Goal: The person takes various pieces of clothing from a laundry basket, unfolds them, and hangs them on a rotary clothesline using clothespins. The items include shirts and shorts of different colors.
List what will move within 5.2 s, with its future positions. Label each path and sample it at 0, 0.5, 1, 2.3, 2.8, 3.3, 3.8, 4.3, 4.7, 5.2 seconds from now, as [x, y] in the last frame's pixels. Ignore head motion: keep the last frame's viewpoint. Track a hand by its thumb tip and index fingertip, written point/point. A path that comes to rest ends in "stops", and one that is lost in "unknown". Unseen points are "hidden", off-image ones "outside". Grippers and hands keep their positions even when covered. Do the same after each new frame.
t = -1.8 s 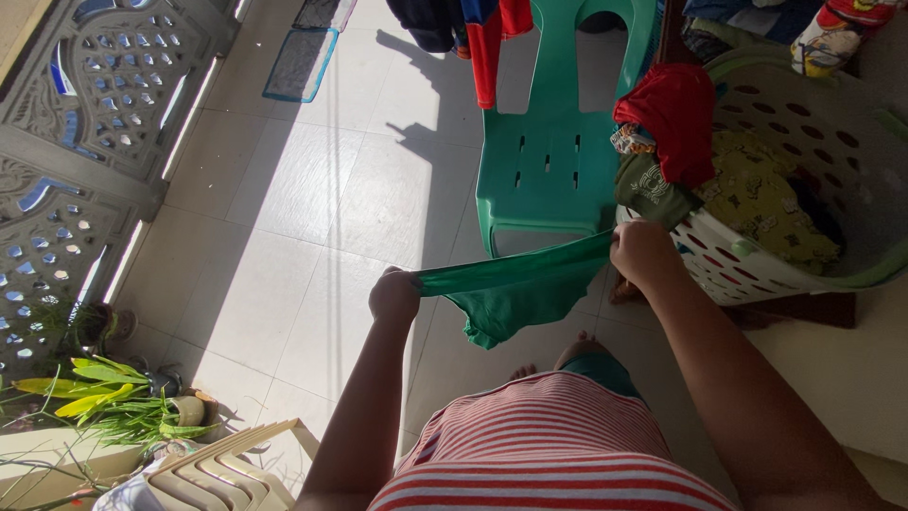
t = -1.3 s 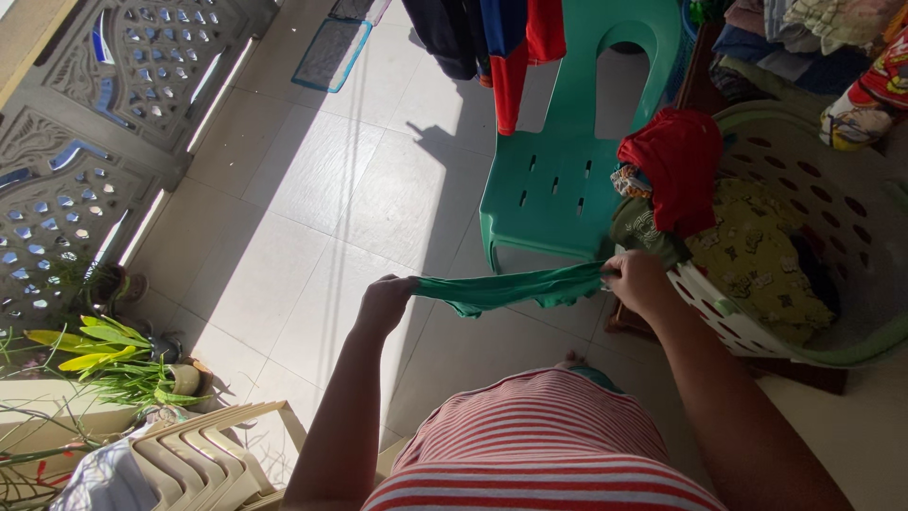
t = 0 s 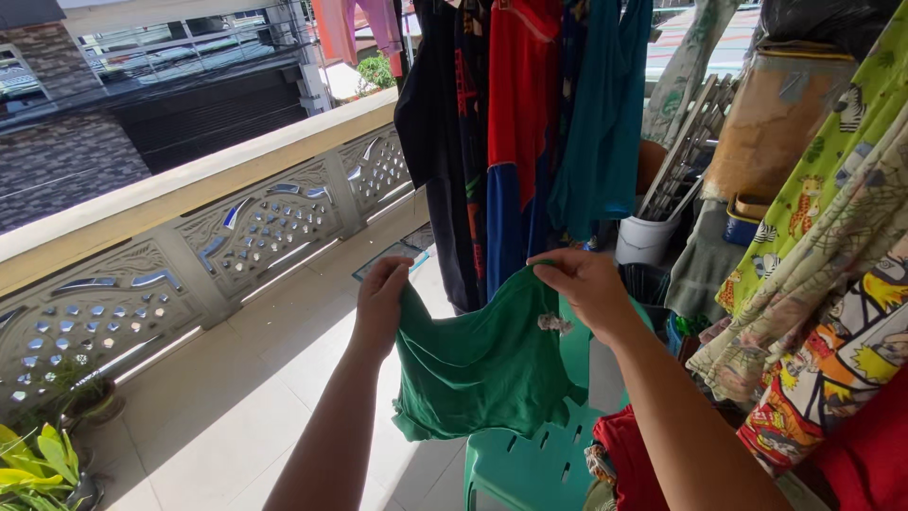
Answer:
green shirt: [482, 362] [544, 238] [567, 162] [579, 141] [586, 131] [563, 196] [518, 231] stops
yellow printed shirt: [658, 423] [658, 423] [658, 423] [658, 423] [658, 423] [658, 423] [658, 423] outside outside outside
left hand: [402, 270]/[411, 266] [560, 78]/[563, 84] [597, 37]/[604, 42] [585, 14]/[596, 12] outside [570, 186]/[560, 187] [562, 328]/[548, 328] [645, 506]/[653, 482] [643, 498]/[635, 480] outside
right hand: [541, 271]/[533, 265] [574, 57]/[571, 60] outside outside outside [591, 143]/[621, 119] [582, 396]/[587, 392] outside outside outside

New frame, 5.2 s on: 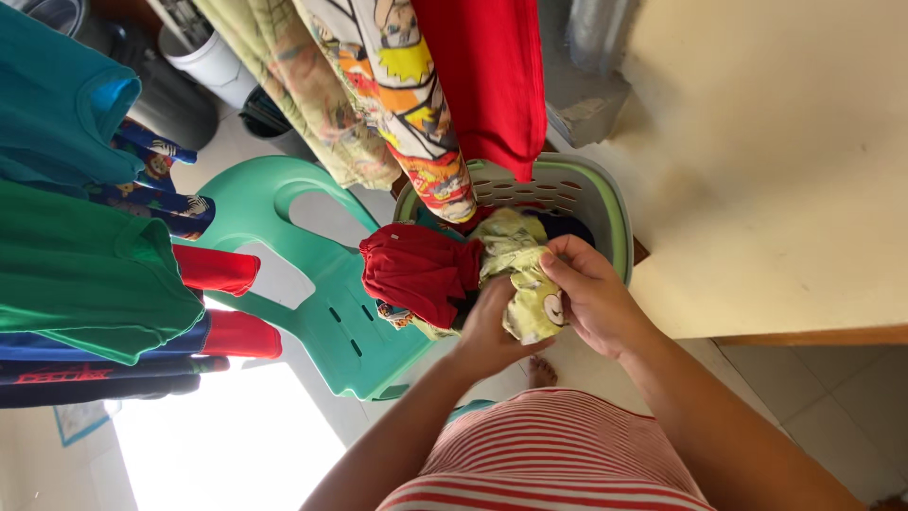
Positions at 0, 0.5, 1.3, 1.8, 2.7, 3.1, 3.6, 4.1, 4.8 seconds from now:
yellow printed shirt: [525, 277] [547, 484] outside outside outside outside outside outside outside
left hand: [538, 334]/[527, 296] [508, 479]/[556, 462] outside outside/[715, 510] outside outside/[695, 469] [604, 421]/[600, 401] [673, 479]/[675, 454] outside/[696, 480]
right hand: [554, 256]/[549, 259] [567, 456]/[576, 423] outside outside outside/[752, 495] outside outside [729, 510]/[714, 487] outside/[737, 482]

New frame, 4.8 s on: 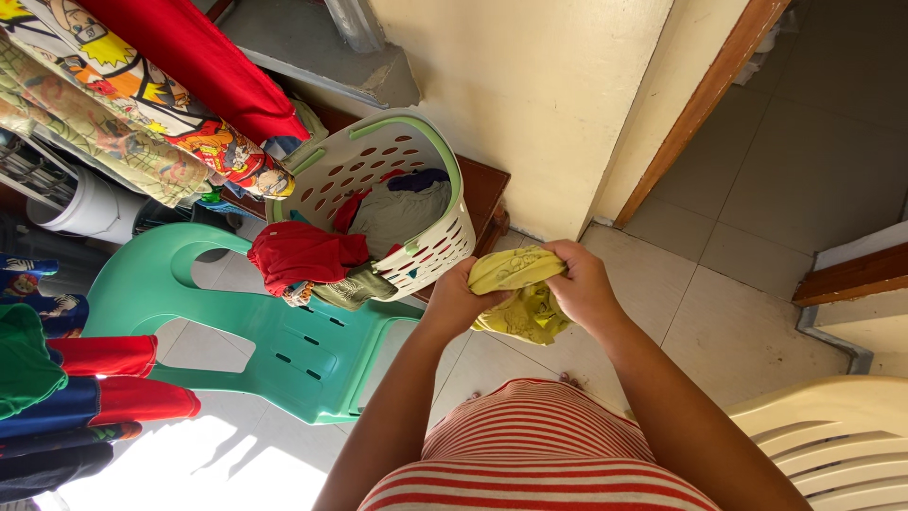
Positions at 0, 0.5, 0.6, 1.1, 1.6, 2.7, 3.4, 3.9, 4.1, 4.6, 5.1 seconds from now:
yellow printed shirt: [521, 291] [516, 302] [518, 306] [501, 316] [498, 287] [471, 274] [537, 274] [545, 280] [546, 279] [557, 298] [548, 385]
left hand: [504, 291]/[497, 269] [497, 297]/[494, 276] [505, 305]/[510, 282] [474, 274]/[509, 274] [453, 264]/[484, 264] [491, 268]/[517, 266] [443, 296]/[448, 279] [470, 297]/[470, 271] [468, 277]/[464, 274] [459, 295]/[456, 281] [446, 363]/[445, 355]
right hand: [535, 275]/[529, 256] [526, 289]/[513, 274] [532, 287]/[513, 273] [517, 287]/[523, 274] [568, 241]/[569, 239] [519, 282]/[527, 260] [617, 260]/[615, 240] [628, 283]/[629, 241] [616, 289]/[624, 239] [653, 302]/[642, 260] [637, 361]/[642, 368]

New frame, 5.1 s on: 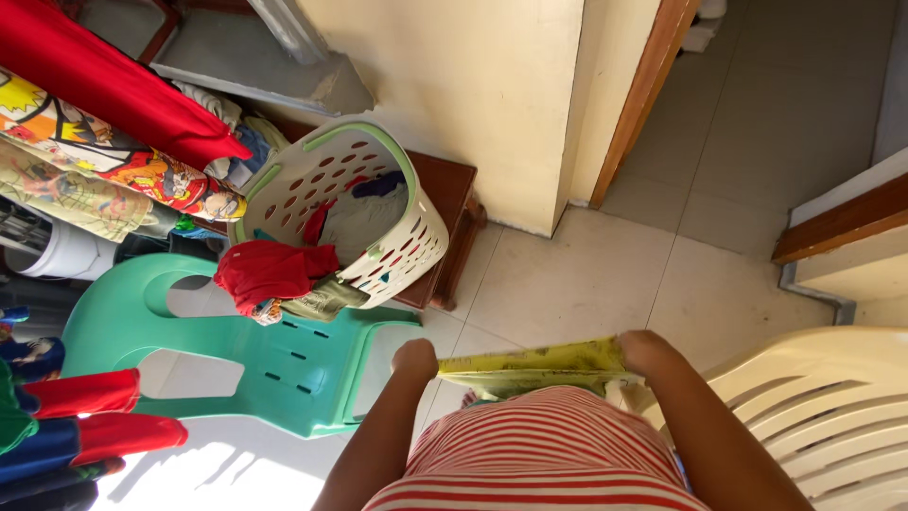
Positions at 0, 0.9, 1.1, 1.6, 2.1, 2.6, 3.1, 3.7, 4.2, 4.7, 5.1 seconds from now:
yellow printed shirt: [532, 369] [526, 276] [517, 288] [483, 296] [384, 317] [262, 359] [88, 256] outside outside outside outside
left hand: [431, 359]/[429, 350] [435, 294]/[434, 275] [419, 300]/[427, 292] [398, 324]/[395, 321] [297, 344]/[292, 338] [166, 308]/[175, 286] outside outside outside outside outside
right hand: [617, 335]/[623, 342] [618, 263]/[601, 250] [609, 250]/[602, 246] [565, 268]/[569, 262] [473, 263]/[475, 251] [258, 267]/[253, 253] outside outside outside outside outside

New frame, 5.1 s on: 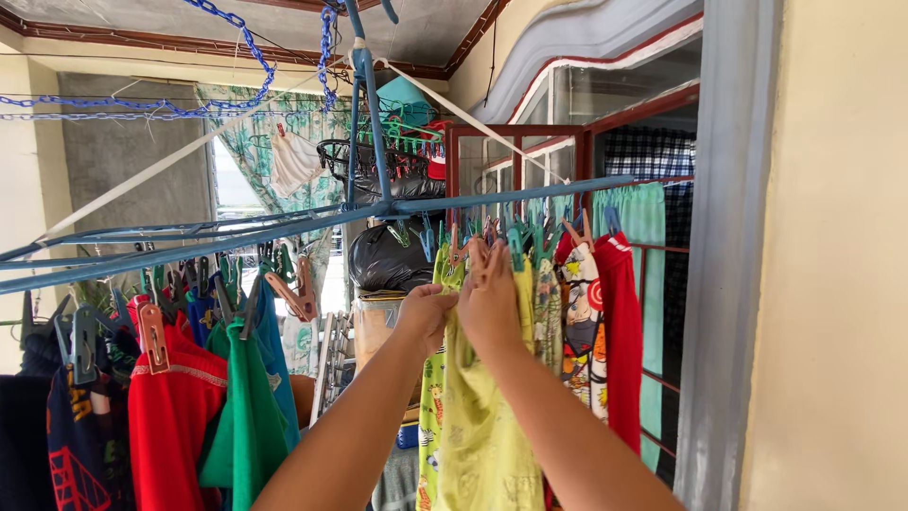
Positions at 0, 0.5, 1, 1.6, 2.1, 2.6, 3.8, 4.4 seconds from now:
yellow printed shirt: [490, 405] [501, 397] [506, 385] [493, 410] [467, 399] outside stops
blue rotary clip hanger: [380, 209] [397, 210] [395, 224] [387, 224] hidden hidden hidden hidden
pink clothespin: [480, 261] [492, 256] [481, 266] [462, 281] [462, 281] hidden hidden hidden
left hand: [456, 295]/[447, 283] [465, 280]/[465, 274] [479, 285]/[473, 268] [466, 314]/[459, 304] [424, 502]/[417, 506] outside outside outside
right hand: [471, 278]/[501, 238] [486, 233]/[485, 231] [484, 243]/[498, 237] [473, 339]/[468, 312] outside outside outside outside

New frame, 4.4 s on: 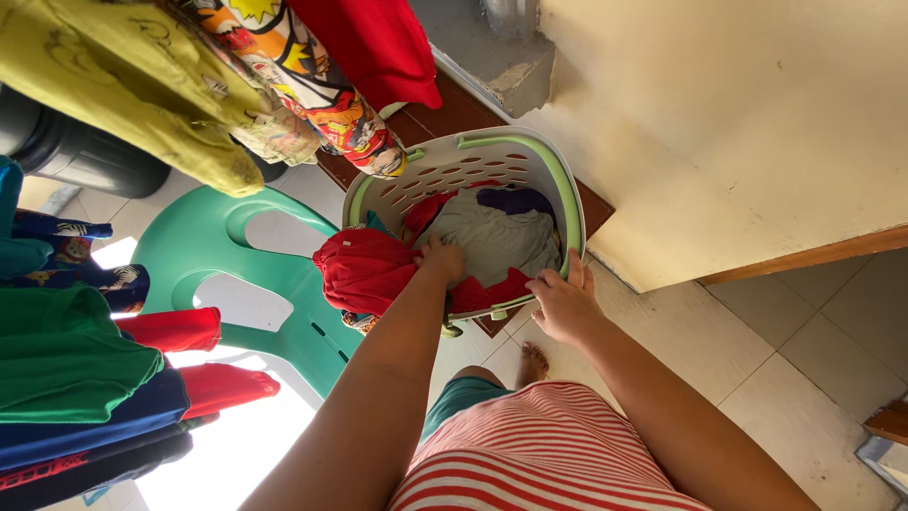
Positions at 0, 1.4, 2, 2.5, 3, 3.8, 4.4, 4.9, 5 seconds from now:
grey garment with dark trim: [494, 238] [643, 364] [618, 376] [607, 437] [624, 409] [558, 428] [680, 402] [619, 390] [628, 403]
left hand: [457, 265]/[459, 256] [592, 344]/[578, 284] [609, 362]/[586, 297] [595, 377]/[611, 344] [604, 392]/[601, 355] [563, 371]/[601, 369] [568, 352]/[574, 339] [594, 368]/[604, 342] [600, 353]/[605, 341]
right hand: [534, 319]/[529, 287] [672, 296]/[649, 276] [644, 369]/[633, 361] [625, 404]/[626, 396] [641, 392]/[657, 378] [587, 398]/[600, 386] [801, 394]/[803, 388] [657, 373]/[656, 356] [655, 383]/[660, 363]

